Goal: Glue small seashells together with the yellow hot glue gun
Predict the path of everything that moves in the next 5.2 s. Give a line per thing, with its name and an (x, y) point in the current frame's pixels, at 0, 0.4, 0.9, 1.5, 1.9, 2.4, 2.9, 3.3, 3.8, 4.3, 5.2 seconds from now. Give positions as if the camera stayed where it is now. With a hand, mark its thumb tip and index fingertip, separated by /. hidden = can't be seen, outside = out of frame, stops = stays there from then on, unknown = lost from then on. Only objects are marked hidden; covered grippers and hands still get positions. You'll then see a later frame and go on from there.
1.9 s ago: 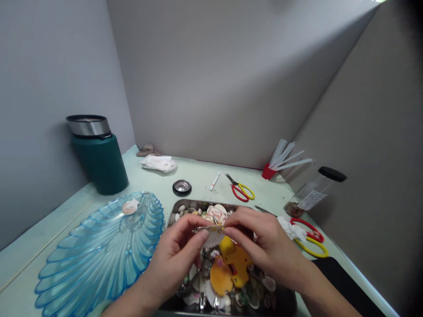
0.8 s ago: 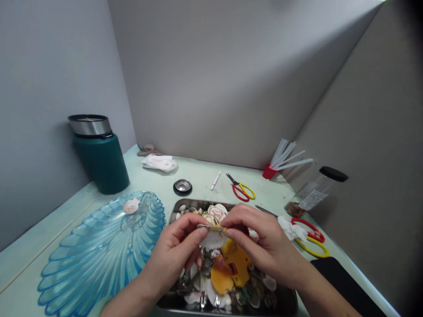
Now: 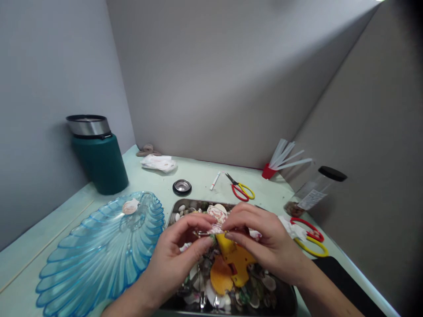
white scallop shell with metal clip: (213, 232) (216, 236) (215, 248) (214, 247) (214, 243) (210, 242) stops
left hand: (211, 237)/(212, 233) (211, 233)/(211, 235) (214, 231)/(210, 229) (210, 232)/(208, 233) (212, 232)/(208, 222) (208, 227)/(207, 226) (206, 226)/(205, 222) (208, 228)/(208, 224) (209, 230)/(210, 231) stops
right hand: (230, 232)/(223, 234) (229, 232)/(223, 236) (227, 228)/(221, 230) (226, 231)/(222, 235) (226, 228)/(222, 231) (225, 231)/(226, 235) (228, 224)/(235, 231) (223, 226)/(224, 231) (222, 226)/(228, 239) (220, 225)/(229, 238) (223, 229)/(219, 235)

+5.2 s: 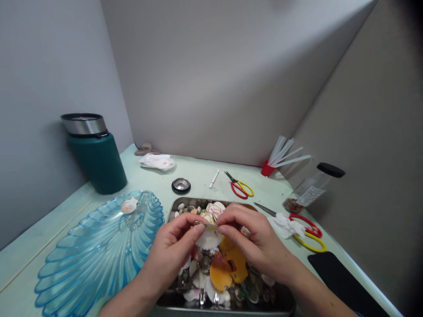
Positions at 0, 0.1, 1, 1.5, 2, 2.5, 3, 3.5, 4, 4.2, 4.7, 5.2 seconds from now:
white scallop shell with metal clip: (209, 237) (209, 239) (211, 239) (208, 238) (208, 238) (207, 238) (208, 238) (207, 239) (203, 242) (205, 251) (201, 239) (209, 241)
left hand: (205, 225)/(207, 226) (206, 224)/(207, 227) (213, 228)/(214, 228) (209, 225)/(209, 235) (208, 227)/(209, 234) (208, 227)/(211, 229) (207, 229)/(213, 227) (205, 228)/(211, 232) (211, 228)/(213, 224) (214, 232)/(213, 213) (210, 231)/(215, 226) (209, 230)/(211, 229)
right hand: (222, 227)/(218, 232) (223, 226)/(219, 233) (221, 222)/(225, 233) (219, 226)/(224, 240) (219, 227)/(224, 240) (219, 227)/(224, 239) (220, 228)/(228, 242) (219, 229)/(227, 245) (222, 226)/(221, 234) (224, 238)/(209, 236) (218, 240)/(218, 245) (216, 237)/(221, 247)

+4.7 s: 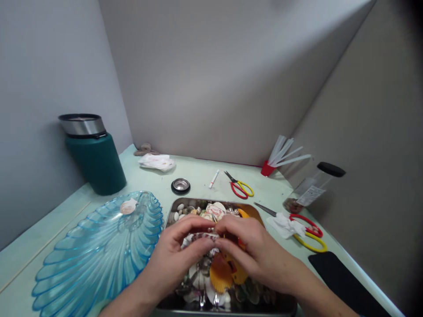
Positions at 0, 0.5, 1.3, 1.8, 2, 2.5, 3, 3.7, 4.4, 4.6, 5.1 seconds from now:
white scallop shell with metal clip: (201, 240) (209, 242) (210, 243) (209, 240) (209, 240) (210, 246) (207, 241) (209, 244) (209, 247) (209, 248) (209, 245)
left hand: (209, 232)/(215, 227) (209, 231)/(211, 230) (209, 233)/(211, 237) (206, 229)/(208, 233) (207, 230)/(208, 230) (211, 234)/(209, 235) (207, 229)/(206, 234) (209, 234)/(209, 236) (211, 237)/(208, 241) (212, 237)/(210, 236) (208, 230)/(206, 235)

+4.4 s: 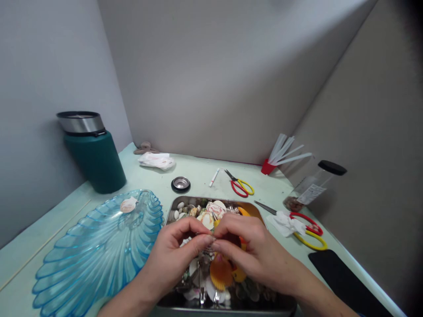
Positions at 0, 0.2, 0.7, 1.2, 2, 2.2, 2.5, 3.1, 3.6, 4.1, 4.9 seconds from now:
left hand: (211, 236)/(208, 240) (212, 235)/(210, 235) (208, 229)/(206, 234) (208, 234)/(204, 242) (211, 231)/(206, 236) (211, 232)/(208, 233) (207, 228)/(207, 233) (208, 231)/(209, 234) (209, 233)/(215, 234) (212, 237)/(216, 239) (210, 235)/(211, 241)

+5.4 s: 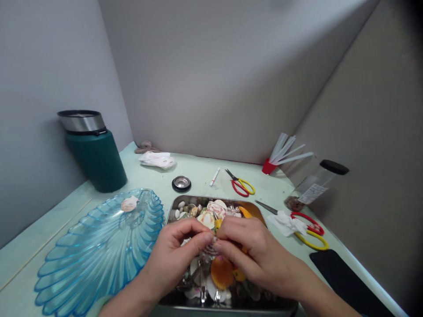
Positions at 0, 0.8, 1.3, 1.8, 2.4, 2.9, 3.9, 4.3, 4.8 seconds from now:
white scallop shell with metal clip: (211, 246) (215, 234) (206, 238) (205, 239) (206, 243) (207, 245) (205, 243) stops
left hand: (212, 234)/(212, 242) (215, 238)/(218, 216) (209, 226)/(216, 216) unknown
right hand: (217, 243)/(224, 258) (218, 234)/(224, 246) (216, 237)/(216, 245) (217, 233)/(225, 238) (217, 236)/(211, 232) (218, 235)/(211, 234) (219, 230)/(214, 232) (217, 233)/(215, 240) (217, 233)/(216, 240)

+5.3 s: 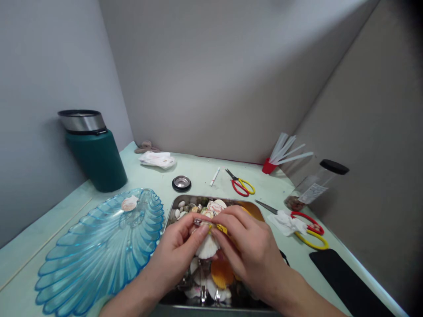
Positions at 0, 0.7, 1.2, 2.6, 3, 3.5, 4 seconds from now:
white scallop shell with metal clip: (206, 243) (206, 244) (206, 244) (203, 241) (208, 241) (209, 242) (207, 231)
left hand: (210, 225)/(214, 221) (211, 227)/(219, 227) (212, 227)/(214, 233) (202, 212)/(216, 220) (212, 230)/(212, 232) (211, 228)/(208, 235) (215, 228)/(211, 225)
right hand: (219, 229)/(211, 224) (217, 231)/(209, 228) (217, 232)/(210, 229) (221, 236)/(213, 239) (216, 239)/(217, 245) (216, 239)/(218, 246) (218, 234)/(218, 243)

